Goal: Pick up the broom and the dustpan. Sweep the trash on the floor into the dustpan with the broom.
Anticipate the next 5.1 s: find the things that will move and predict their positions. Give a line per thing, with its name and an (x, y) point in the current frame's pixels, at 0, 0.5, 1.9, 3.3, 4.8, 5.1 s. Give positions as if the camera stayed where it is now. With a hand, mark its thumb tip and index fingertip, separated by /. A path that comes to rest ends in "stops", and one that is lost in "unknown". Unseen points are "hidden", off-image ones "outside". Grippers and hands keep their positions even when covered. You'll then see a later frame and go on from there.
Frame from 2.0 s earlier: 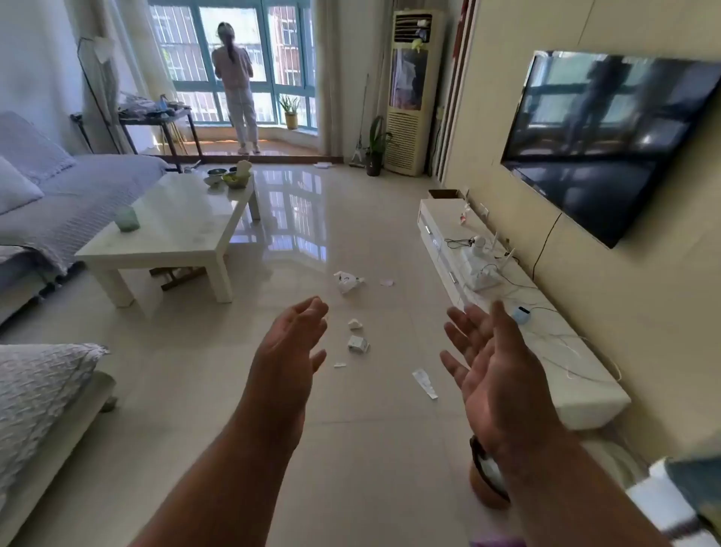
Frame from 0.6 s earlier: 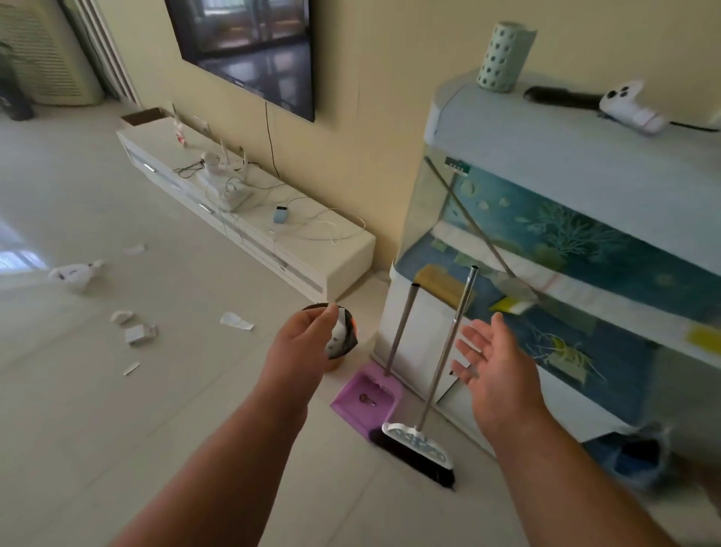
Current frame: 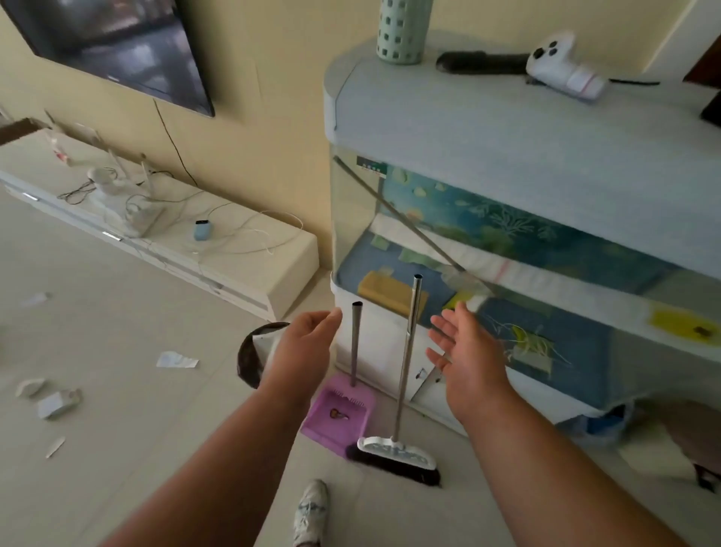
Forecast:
broom with metal handle and white head: (397, 438) (397, 438) (394, 443) (329, 435) (161, 340) (169, 329)
pink dustpan with long handle: (340, 413) (340, 413) (351, 423) (253, 539) (125, 443) (130, 429)
left hand: (336, 308)/(336, 318) (359, 279)/(346, 282) (351, 357)/(347, 358) outside outside outside
right hand: (458, 306)/(440, 311) (412, 276)/(418, 286) (391, 328)/(389, 330) outside (3, 333)/outside (53, 299)/(52, 303)

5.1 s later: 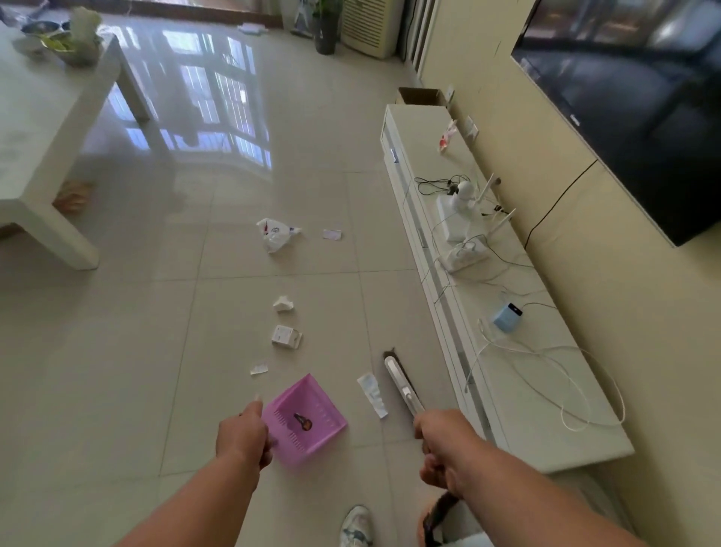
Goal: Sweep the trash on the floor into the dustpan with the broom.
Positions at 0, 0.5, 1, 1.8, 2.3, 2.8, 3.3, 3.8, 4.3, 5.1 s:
broom with metal handle and white head: (404, 389) (398, 376) (381, 389) (326, 345) (266, 298) (237, 308) (192, 323) (173, 328) (103, 345) (183, 230)
pink dustpan with long handle: (303, 421) (318, 401) (327, 410) (274, 397) (161, 356) (133, 361) (136, 352) (131, 353) (121, 364) (146, 300)
long white paper wrapper: (373, 395) (373, 395) (368, 384) (289, 378) (177, 339) (145, 345) (146, 337) (140, 337) (132, 343) (149, 292)
small white carton: (286, 336) (286, 336) (286, 336) (286, 336) (286, 336) (286, 336) (166, 320) (147, 321) (145, 314) (141, 304)
small white paper slip: (259, 370) (259, 370) (259, 370) (259, 370) (259, 370) (259, 370) (158, 337) hidden hidden hidden
left hand: (255, 405)/(274, 436) (288, 396)/(281, 406) (288, 410)/(296, 415) (218, 413)/(225, 418) (92, 373)/(103, 380) (78, 367)/(83, 375) (98, 355)/(102, 362) (97, 353)/(100, 361) (91, 352)/(96, 363) (112, 296)/(119, 303)
right hand: (425, 438)/(417, 434) (400, 398)/(398, 410) (396, 447)/(388, 448) (355, 397)/(341, 399) (292, 342)/(287, 344) (262, 348)/(256, 352) (232, 367)/(229, 378) (227, 347)/(235, 359) (196, 338)/(190, 340) (241, 248)/(236, 248)

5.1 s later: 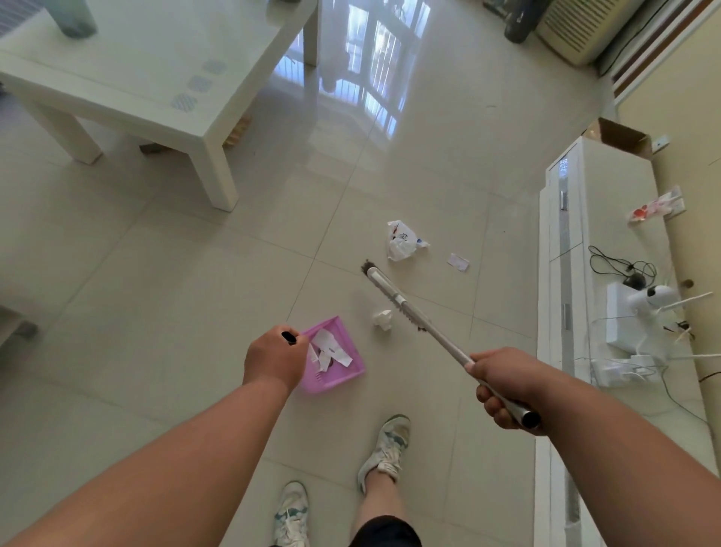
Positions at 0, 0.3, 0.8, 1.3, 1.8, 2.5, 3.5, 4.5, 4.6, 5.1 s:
broom with metal handle and white head: (403, 305) (422, 288) (407, 298) (459, 225) (474, 156) (430, 152) (505, 158) (469, 150) (478, 149) (562, 157)
pink dustpan with long handle: (328, 356) (357, 331) (379, 313) (407, 260) (400, 187) (398, 164) (432, 166) (443, 161) (451, 157) (521, 166)
long white paper wrapper: (333, 347) (363, 323) (391, 289) (418, 257) (409, 187) hidden hidden hidden hidden hidden
small white carton: (322, 360) (333, 355) (340, 350) (353, 311) (355, 263) hidden hidden hidden hidden hidden
crumpled white tissue: (383, 320) (383, 320) (385, 293) (405, 247) (399, 177) hidden hidden hidden hidden hidden
crumpled white printed plastic bag: (402, 240) (402, 240) (402, 240) (402, 240) (402, 240) (414, 153) (436, 166) (446, 158) (454, 155) (527, 166)
left hand: (298, 340)/(301, 349) (328, 316)/(331, 325) (347, 303)/(347, 313) (363, 252)/(369, 261) (368, 172)/(368, 183) (381, 143)/(381, 152) (418, 145)/(418, 155) (427, 144)/(426, 155) (434, 140)/(433, 150) (502, 146)/(503, 152)
right hand: (474, 367)/(465, 362) (480, 335)/(473, 340) (490, 321)/(481, 323) (538, 262)/(529, 261) (526, 194)/(515, 195) (477, 184)/(470, 183) (540, 186)/(534, 192) (512, 188)/(505, 188) (518, 188)/(512, 189) (579, 207)/(570, 210)

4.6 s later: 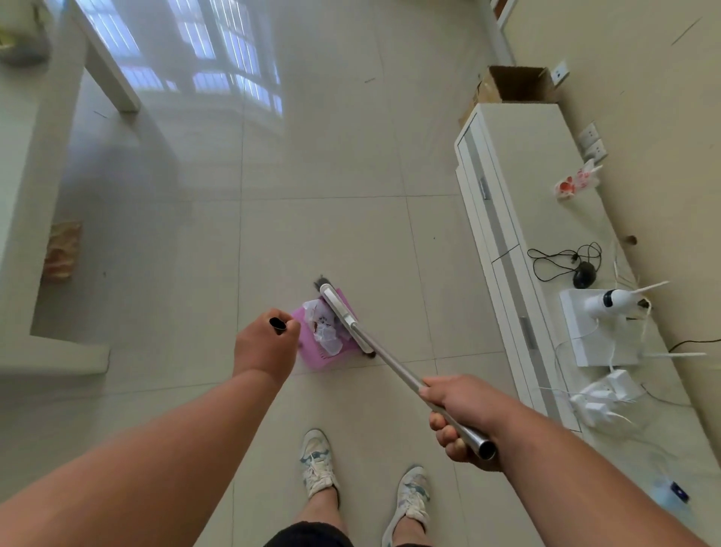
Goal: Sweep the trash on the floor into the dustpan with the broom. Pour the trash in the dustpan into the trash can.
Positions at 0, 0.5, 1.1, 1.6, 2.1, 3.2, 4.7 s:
broom with metal handle and white head: (353, 325) (472, 357) outside outside outside hidden hidden
pink dustpan with long handle: (323, 336) (421, 346) (571, 532) outside outside outside hidden
crumpled white printed plastic bag: (326, 329) (400, 328) (507, 457) outside outside outside hidden
left hand: (288, 327)/(294, 334) (382, 331)/(388, 330) (531, 485)/(540, 495) outside outside outside unknown
right hand: (427, 390)/(420, 379) (525, 464)/(512, 467) outside outside outside unknown

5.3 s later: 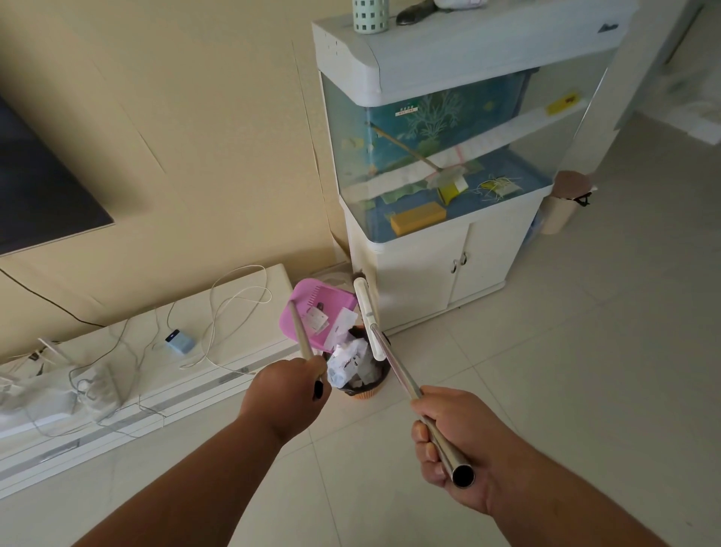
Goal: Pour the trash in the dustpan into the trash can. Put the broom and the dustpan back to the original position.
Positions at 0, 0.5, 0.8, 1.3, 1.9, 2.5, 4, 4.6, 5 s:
broom with metal handle and white head: (374, 327) (379, 315) (383, 316) (370, 327) (375, 329) (441, 339) (494, 225) (534, 201) (520, 205)
pink dustpan with long handle: (318, 316) (323, 314) (327, 321) (319, 319) (317, 311) (389, 343) (455, 229) (486, 232) (473, 238)
small white carton: (315, 319) hidden hidden hidden hidden hidden (372, 361) stops
left hand: (322, 378)/(313, 384) (326, 394)/(317, 396) (317, 428)/(310, 429) (309, 434)/(302, 435) (306, 422)/(299, 427) (343, 390)/(341, 400) (437, 240)/(435, 244) (462, 237)/(464, 239) (450, 243)/(452, 245)
right hand: (418, 418)/(418, 405) (424, 409)/(414, 397) (429, 411)/(418, 398) (407, 420)/(408, 414) (421, 432)/(418, 422) (474, 435)/(479, 425) (512, 249)/(516, 245) (551, 213)/(553, 209) (538, 215)/(539, 211)

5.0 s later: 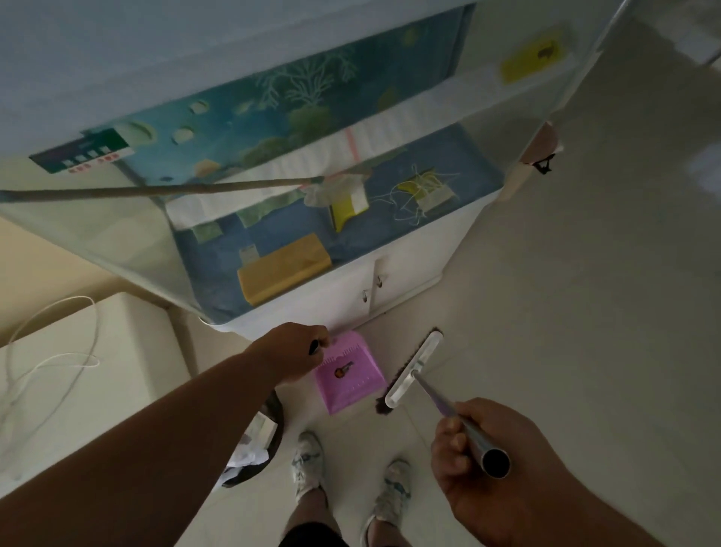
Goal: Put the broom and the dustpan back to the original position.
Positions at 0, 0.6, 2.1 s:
broom with metal handle and white head: (416, 372) (370, 353) (300, 344)
pink dustpan with long handle: (346, 371) (319, 357) (280, 357)
left hand: (321, 347)/(327, 344) (300, 316)/(300, 303) (244, 354)/(228, 335)
right hand: (447, 410)/(450, 405) (404, 368)/(405, 363) (294, 269)/(284, 278)

